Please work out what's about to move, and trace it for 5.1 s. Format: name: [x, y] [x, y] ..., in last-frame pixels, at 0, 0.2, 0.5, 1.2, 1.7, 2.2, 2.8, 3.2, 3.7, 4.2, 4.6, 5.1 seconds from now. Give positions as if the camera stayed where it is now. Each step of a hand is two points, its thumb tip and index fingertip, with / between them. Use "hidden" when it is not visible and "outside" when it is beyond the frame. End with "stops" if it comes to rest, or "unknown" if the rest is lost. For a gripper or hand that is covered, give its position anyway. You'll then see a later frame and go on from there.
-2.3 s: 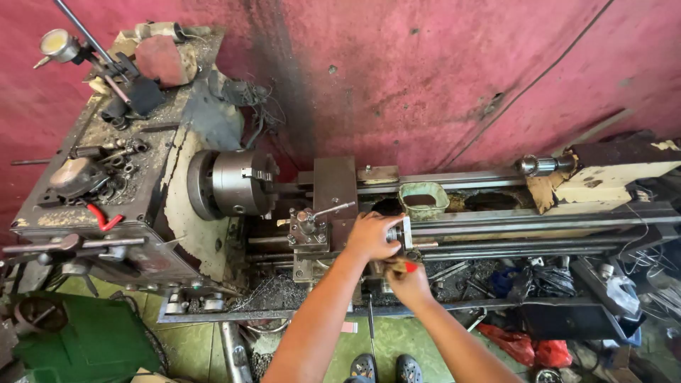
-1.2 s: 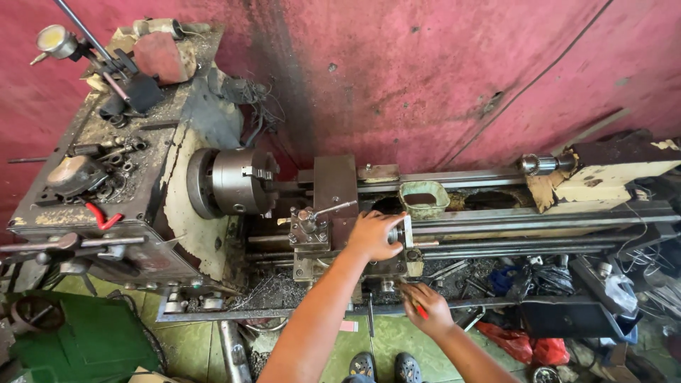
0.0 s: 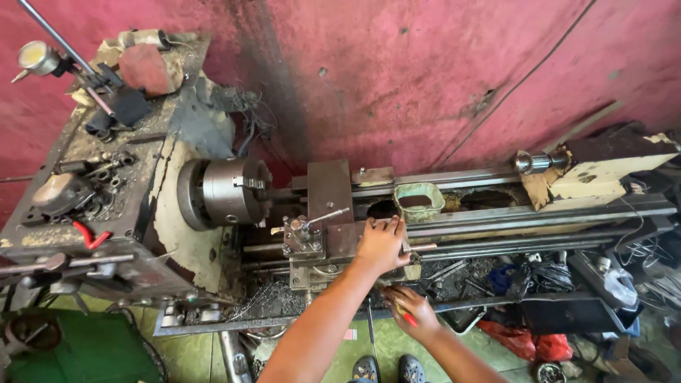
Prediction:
paintbrush with red-tipped wooden handle: [401, 311] [398, 310] [404, 313] [407, 313] [415, 296] [410, 284] [406, 282] [390, 311] [405, 315] [396, 310] [401, 311] [395, 309]
left hand: [411, 258]/[403, 218] [412, 250]/[400, 228] [414, 238]/[402, 236] [409, 231]/[413, 214] [376, 248]/[419, 216] [386, 244]/[418, 213] [390, 249]/[413, 210] [395, 236]/[410, 213] [394, 240]/[414, 214] [394, 237]/[414, 215] [397, 255]/[397, 211] [368, 271]/[374, 231]
right hand: [393, 304]/[384, 293] [388, 304]/[379, 293] [393, 302]/[389, 293] [400, 304]/[390, 290] [408, 294]/[403, 279] [401, 292]/[394, 277] [395, 287]/[389, 278] [379, 306]/[371, 299] [392, 306]/[386, 295] [388, 303]/[378, 291] [396, 307]/[387, 293] [389, 305]/[378, 290]

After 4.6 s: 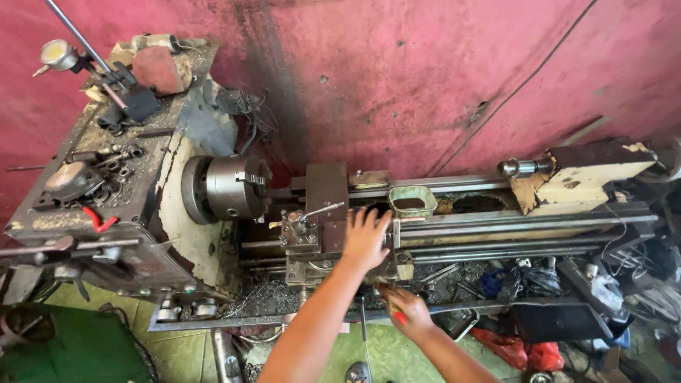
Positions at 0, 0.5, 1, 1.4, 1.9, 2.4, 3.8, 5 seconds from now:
paintbrush with red-tipped wooden handle: [393, 309] [387, 306] [394, 307] [398, 302] [400, 306] [392, 309] [397, 305] [382, 289]
pale green square plastic container: [412, 202] [412, 202] [412, 202] [412, 202] [412, 202] [404, 200] [379, 210] [346, 292]
left hand: [389, 253]/[391, 211] [362, 269]/[368, 229] [364, 271]/[365, 236] [364, 300]/[367, 276] [364, 297]/[366, 269] [404, 200]/[387, 186] [377, 240]/[363, 227] [353, 322]/[328, 309]
right hand: [388, 304]/[380, 290] [381, 302]/[371, 287] [383, 298]/[377, 287] [389, 295]/[383, 283] [392, 299]/[387, 287] [382, 301]/[377, 289] [382, 298]/[376, 289] [364, 289]/[361, 280]

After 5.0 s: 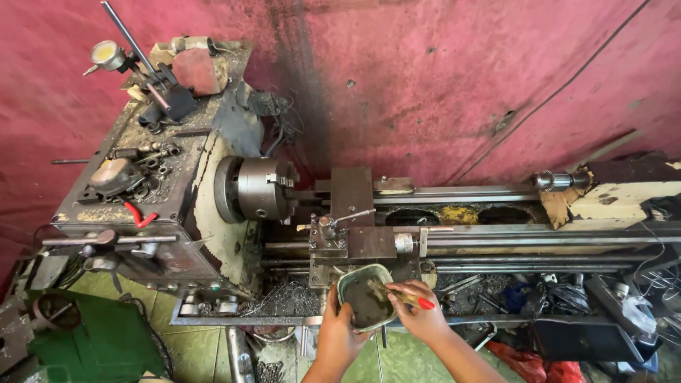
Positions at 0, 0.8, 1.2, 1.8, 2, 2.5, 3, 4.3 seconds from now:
paintbrush with red-tipped wooden handle: [408, 298] [398, 309] [428, 292] [421, 316] [406, 318] [409, 321] [413, 325] [420, 313]
pale green square plastic container: [367, 298] [366, 298] [365, 297] [352, 299] [350, 297] [352, 300] [352, 299] [361, 297]
left hand: [376, 329]/[351, 314] [370, 330]/[351, 314] [367, 330]/[348, 318] [362, 329]/[335, 326] [357, 330]/[332, 323] [361, 332]/[335, 321] [363, 332]/[335, 313] [367, 335]/[344, 289]
right hand: [389, 297]/[386, 287] [383, 311]/[381, 299] [408, 292]/[404, 284] [405, 312]/[399, 301] [404, 319]/[387, 302] [405, 320]/[392, 303] [403, 317]/[395, 303] [406, 306]/[401, 294]

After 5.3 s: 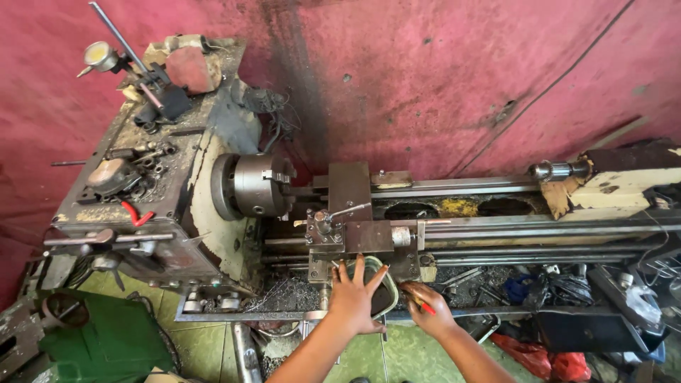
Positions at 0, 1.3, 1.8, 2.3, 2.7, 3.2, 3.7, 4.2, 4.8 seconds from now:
paintbrush with red-tipped wooden handle: [419, 302] [425, 308] [405, 317] [431, 317] [417, 315] [397, 314] stops
pale green square plastic container: [368, 288] [356, 294] [361, 296] [362, 295] [361, 296] [357, 294] stops
left hand: [390, 334]/[387, 267] [371, 334]/[368, 270] [377, 335]/[374, 271] [381, 335]/[374, 269] [381, 335]/[374, 269] [373, 333]/[368, 267] stops
right hand: [410, 299]/[401, 286] [416, 298]/[409, 285] [407, 316]/[389, 294] [422, 316]/[414, 292] [417, 324]/[403, 293] [405, 313]/[388, 300] [397, 317]/[387, 294] [396, 310]/[388, 292] [393, 310]/[383, 294]

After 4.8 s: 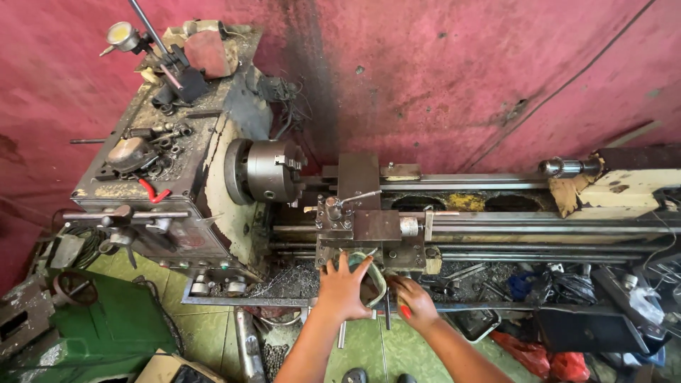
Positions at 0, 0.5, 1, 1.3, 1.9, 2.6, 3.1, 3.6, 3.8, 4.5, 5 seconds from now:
paintbrush with red-tipped wooden handle: [401, 302] [407, 296] [422, 308] [425, 301] [462, 276] [450, 257] [450, 252] [448, 249] [445, 253] [448, 257] [443, 268]
pale green square plastic container: [361, 281] [365, 280] [369, 281] [373, 282] [385, 281] [400, 283] [404, 283] [405, 281] [403, 281] [400, 276] [399, 276]
left hand: [376, 319]/[372, 257] [378, 319]/[377, 257] [383, 320]/[381, 258] [387, 320]/[386, 259] [397, 319]/[397, 258] [413, 323]/[413, 262] [416, 320]/[415, 262] [419, 319]/[414, 261] [417, 317]/[412, 261] [415, 314]/[409, 255] [412, 314]/[408, 256]
right hand: [397, 299]/[388, 283] [400, 292]/[395, 279] [411, 299]/[404, 287] [420, 291]/[410, 280] [448, 272]/[449, 263] [437, 258]/[434, 248] [436, 252]/[433, 244] [435, 247]/[434, 241] [435, 254]/[430, 246] [438, 259]/[435, 251] [439, 271]/[434, 264]

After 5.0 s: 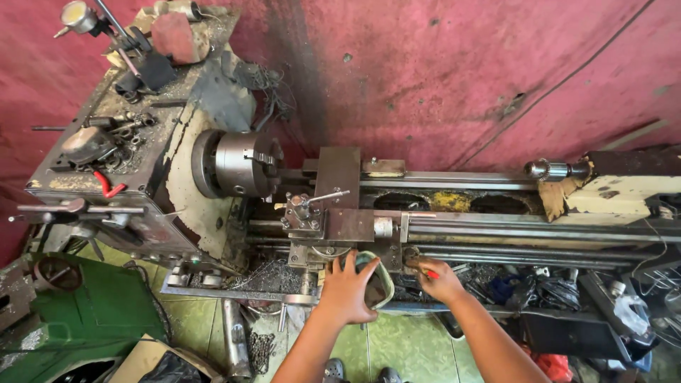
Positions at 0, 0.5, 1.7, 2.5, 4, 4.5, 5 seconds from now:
paintbrush with red-tipped wooden handle: [422, 269] [429, 275] [372, 275] [353, 278] [343, 273] [354, 266] [362, 261]
pale green square plastic container: [368, 280] [362, 278] [349, 291] [334, 293] [302, 285] [298, 281] [284, 284]
left hand: [379, 319]/[379, 259] [372, 318]/[372, 256] [362, 323]/[360, 256] [355, 326]/[339, 262] [320, 321]/[295, 256] [315, 318]/[287, 258] [293, 319]/[280, 259]
right hand: [418, 272]/[414, 266] [431, 284]/[419, 278] [370, 286]/[375, 284] [350, 277]/[351, 272] [329, 277]/[327, 277] [343, 275]/[338, 265] [353, 273]/[348, 264]

